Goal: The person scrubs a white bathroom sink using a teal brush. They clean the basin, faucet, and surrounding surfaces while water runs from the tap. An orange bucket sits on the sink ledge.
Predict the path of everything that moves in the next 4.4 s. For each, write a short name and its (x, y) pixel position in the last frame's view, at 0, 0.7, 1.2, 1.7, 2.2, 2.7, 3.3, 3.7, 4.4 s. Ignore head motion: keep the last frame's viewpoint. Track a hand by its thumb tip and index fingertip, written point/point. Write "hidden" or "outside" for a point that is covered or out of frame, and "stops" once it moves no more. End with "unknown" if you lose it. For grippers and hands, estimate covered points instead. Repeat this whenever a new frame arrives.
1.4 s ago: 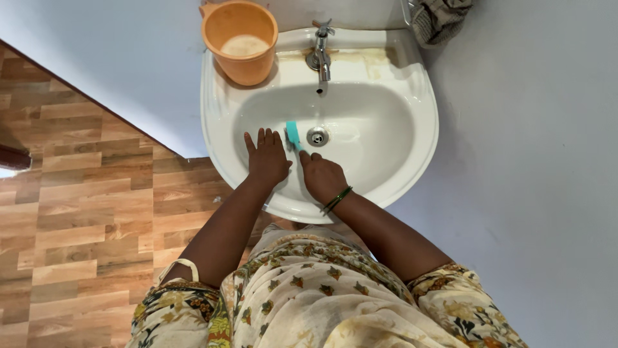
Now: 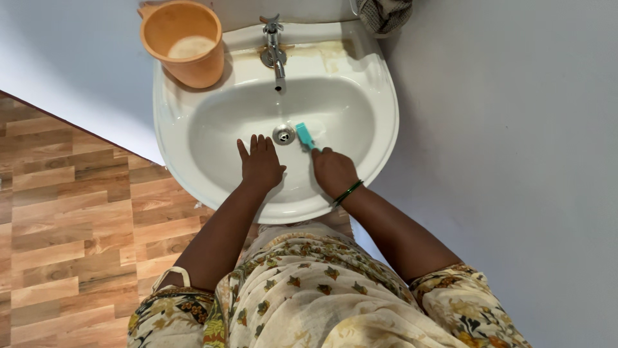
teal scrub brush: (307, 139) (316, 128) (327, 129) (309, 149) (293, 154) (278, 155) (269, 150) (269, 150) (270, 145)
left hand: (283, 168)/(266, 138) (293, 169)/(275, 139) (294, 168)/(275, 139) (289, 170)/(269, 142) (280, 171)/(257, 145) (275, 172)/(249, 147) (273, 173)/(246, 149) stops
right hand: (322, 163)/(320, 156) (332, 153)/(330, 147) (343, 151)/(340, 145) (331, 168)/(323, 160) (321, 174)/(310, 163) (310, 177)/(298, 164) (300, 172)/(288, 159) stops

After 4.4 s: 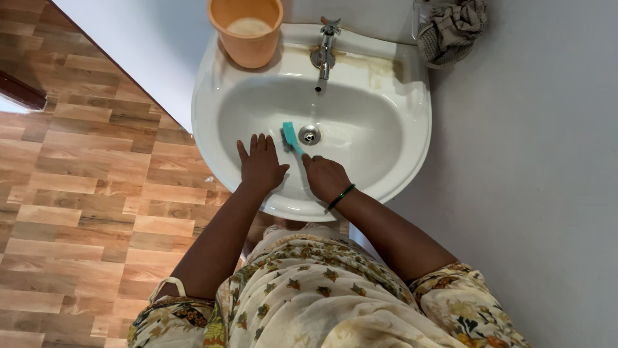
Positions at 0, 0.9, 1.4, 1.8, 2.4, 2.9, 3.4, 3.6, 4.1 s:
teal scrub brush: (294, 140) (286, 136) (273, 136) (266, 137) (269, 134) (272, 146) (306, 167) (294, 166) (289, 163)
left hand: (285, 168)/(267, 137) (275, 159)/(261, 124) (257, 153)/(251, 115) (250, 153)/(248, 116) (249, 154)/(247, 116) (252, 161)/(252, 122) (257, 166)/(259, 128) stops
right hand: (314, 172)/(306, 155) (298, 173)/(293, 153) (277, 170)/(279, 156) (269, 173)/(273, 157) (266, 168)/(271, 151) (275, 180)/(276, 164) (303, 192)/(304, 182) (288, 189)/(294, 180) (287, 189)/(294, 178)

